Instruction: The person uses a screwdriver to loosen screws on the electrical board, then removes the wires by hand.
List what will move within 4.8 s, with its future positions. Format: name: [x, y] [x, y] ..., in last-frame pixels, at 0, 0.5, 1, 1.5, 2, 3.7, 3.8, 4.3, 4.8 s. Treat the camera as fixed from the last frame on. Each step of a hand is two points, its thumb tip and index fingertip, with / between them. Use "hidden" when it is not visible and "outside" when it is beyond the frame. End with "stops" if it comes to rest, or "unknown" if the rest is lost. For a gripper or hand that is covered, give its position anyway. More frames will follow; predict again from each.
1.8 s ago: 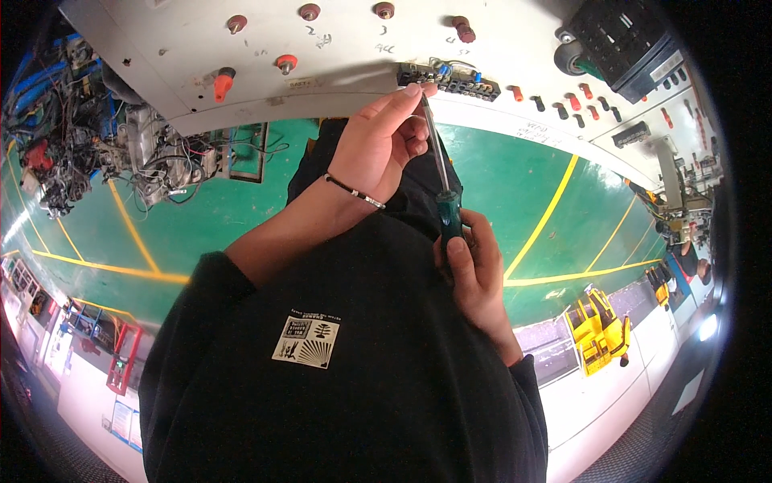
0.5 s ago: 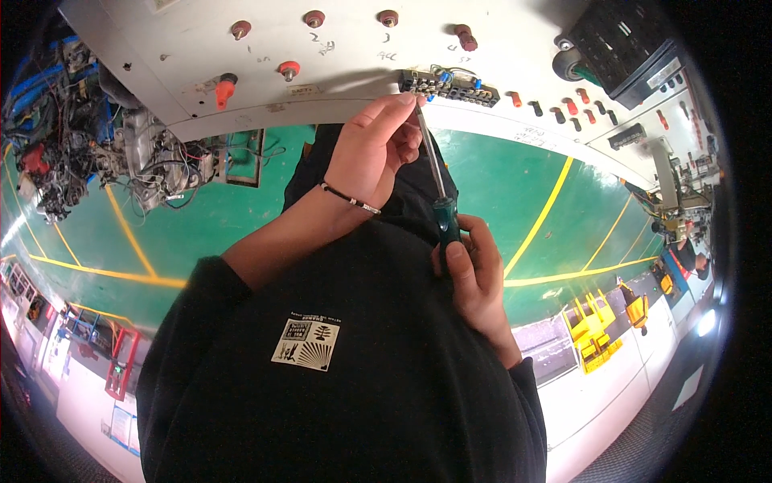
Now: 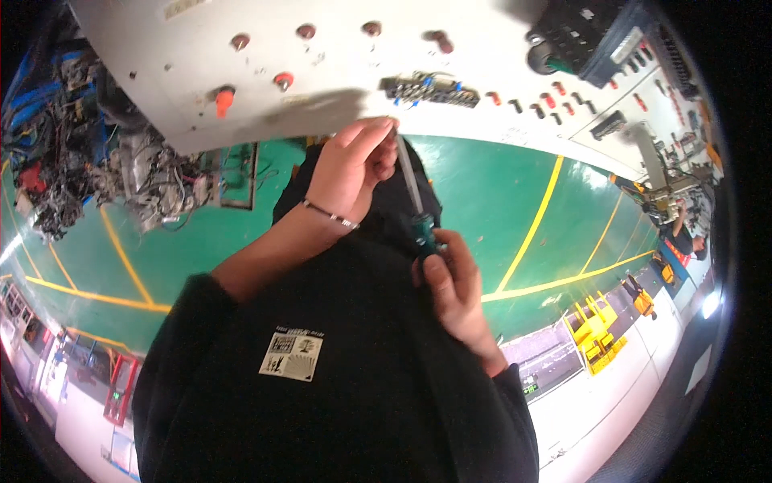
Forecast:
green-handled screwdriver: [422, 220] [400, 224] [439, 211] [505, 215] [497, 193] [554, 191] [549, 189] [515, 189] [435, 220]
left hand: [386, 124]/[398, 130] [348, 127]/[343, 144] [351, 100]/[349, 113] [377, 105]/[366, 97] [397, 122]/[390, 121] [532, 223]/[541, 218] [519, 222]/[528, 216] [486, 226]/[495, 219] [384, 125]/[391, 117]
right hand: [428, 261]/[428, 239] [401, 261]/[402, 240] [441, 250]/[441, 228] [511, 236]/[507, 222] [513, 217]/[503, 209] [543, 213]/[533, 215] [535, 213]/[526, 217] [498, 214]/[488, 217] [421, 239]/[417, 243]

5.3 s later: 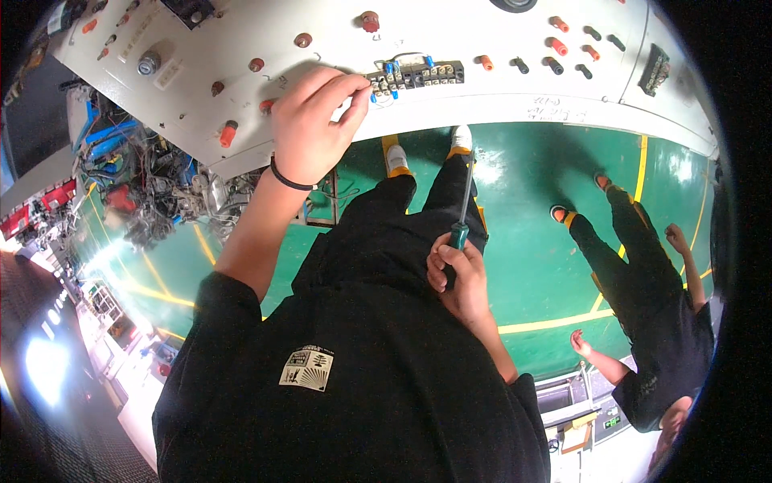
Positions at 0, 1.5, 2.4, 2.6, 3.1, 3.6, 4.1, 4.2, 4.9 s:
green-handled screwdriver: [460, 227] [448, 231] [442, 229] [442, 228] [422, 218] [420, 198] [427, 191] [430, 184] [430, 184]
left hand: [365, 93]/[362, 87] [357, 80]/[359, 74] [359, 84]/[364, 74] [359, 86]/[364, 74] [355, 127]/[355, 122] [367, 95]/[365, 84] [400, 130]/[424, 137] [408, 124]/[434, 134] unknown
right hand: [444, 249]/[440, 251] [430, 256]/[427, 255] [425, 256]/[421, 254] [424, 255]/[421, 253] [412, 249]/[412, 221] [416, 233]/[426, 190] [428, 230]/[434, 181] [430, 226]/[435, 178] [432, 220]/[436, 175]

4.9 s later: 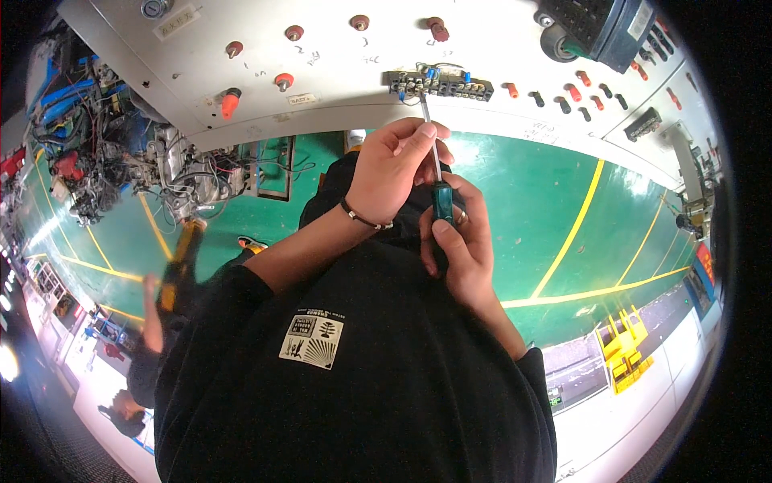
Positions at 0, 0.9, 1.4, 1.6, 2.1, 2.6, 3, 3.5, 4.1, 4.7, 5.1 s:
green-handled screwdriver: [440, 186] [439, 185] [439, 185] [439, 184] [440, 186] [439, 185] [445, 186] [459, 181] [457, 176] [458, 157] [460, 169]
right hand: [441, 220]/[445, 178] [439, 218]/[445, 177] [438, 218]/[444, 178] [438, 218]/[444, 178] [440, 221]/[444, 179] [438, 218]/[444, 177] [440, 225]/[451, 191] [466, 235]/[482, 198] [454, 228]/[482, 204] [487, 233]/[503, 210] [463, 224]/[482, 191]

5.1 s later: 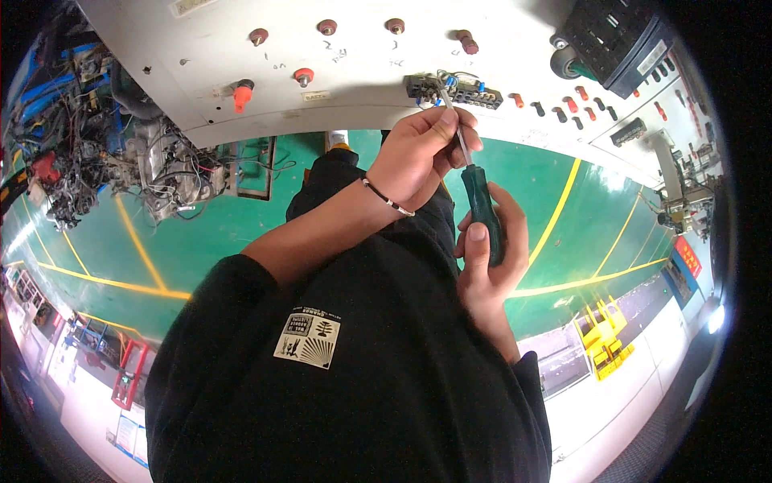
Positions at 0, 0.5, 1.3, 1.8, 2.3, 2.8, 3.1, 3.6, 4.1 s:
green-handled screwdriver: [472, 171] [484, 197] [491, 202] [485, 199] [487, 193] [483, 191] [483, 191] [481, 187] [477, 201]
left hand: [450, 112]/[472, 125] [446, 131]/[443, 131] [425, 85]/[432, 82] [429, 91]/[437, 87] [426, 88]/[433, 83] [424, 91]/[429, 88] [423, 87]/[429, 87] stops
right hand: [476, 223]/[489, 192] [488, 245]/[494, 218] [502, 244]/[502, 219] [496, 239]/[496, 216] [498, 231]/[499, 210] [494, 231]/[496, 209] [496, 228]/[496, 207] [493, 228]/[494, 205] [487, 239]/[490, 215]

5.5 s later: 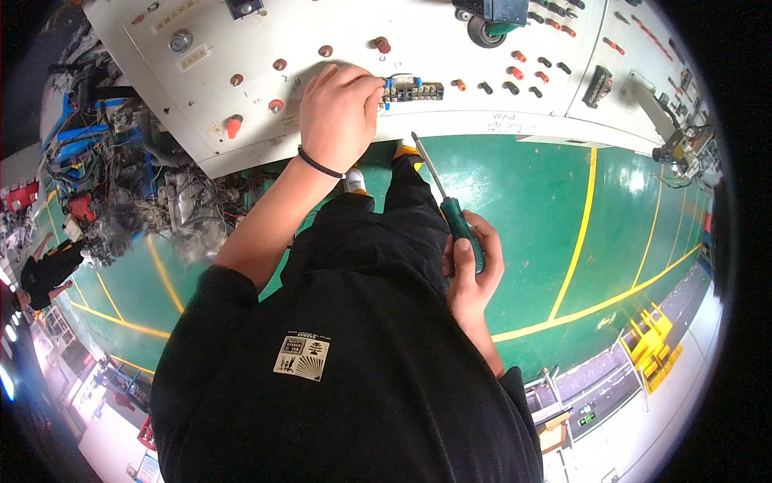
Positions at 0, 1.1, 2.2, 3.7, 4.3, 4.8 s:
green-handled screwdriver: [448, 202] [422, 165] [427, 164] [408, 228] [527, 239] [583, 240]
left hand: [377, 90]/[379, 85] [373, 101]/[374, 90] [376, 100]/[382, 90] [311, 137]/[307, 144] [418, 172]/[413, 169] [569, 180]/[571, 177]
right hand: [463, 237]/[465, 217] [428, 209]/[442, 176] [441, 204]/[447, 179] [427, 259]/[429, 237] [539, 254]/[535, 242] [587, 255]/[586, 244]

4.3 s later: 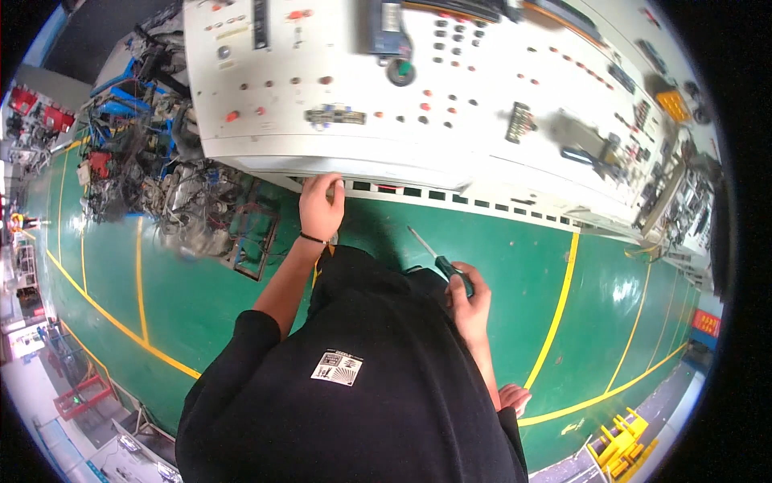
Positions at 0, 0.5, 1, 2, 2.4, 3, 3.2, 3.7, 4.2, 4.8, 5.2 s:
green-handled screwdriver: [440, 261] [518, 283] [539, 285] [580, 246] [583, 245] [595, 238] [601, 235] [609, 239] [610, 234] [622, 237] [637, 227]
left hand: [341, 183]/[339, 180] [498, 218]/[501, 216] [548, 229]/[548, 229] [502, 138]/[500, 114] [502, 150]/[500, 118] [499, 157]/[492, 140] [493, 157]/[487, 141] [504, 154]/[495, 138] [564, 186]/[565, 161] [608, 184]/[607, 176] [613, 196]/[610, 191]
right hand: [452, 276]/[451, 267] [523, 299]/[524, 290] [544, 298]/[543, 294] [592, 251]/[588, 244] [593, 251]/[587, 242] [604, 241]/[598, 240] [612, 237]/[604, 238] [621, 242]/[612, 243] [620, 240]/[611, 237] [629, 247]/[624, 238] [641, 248]/[638, 234]

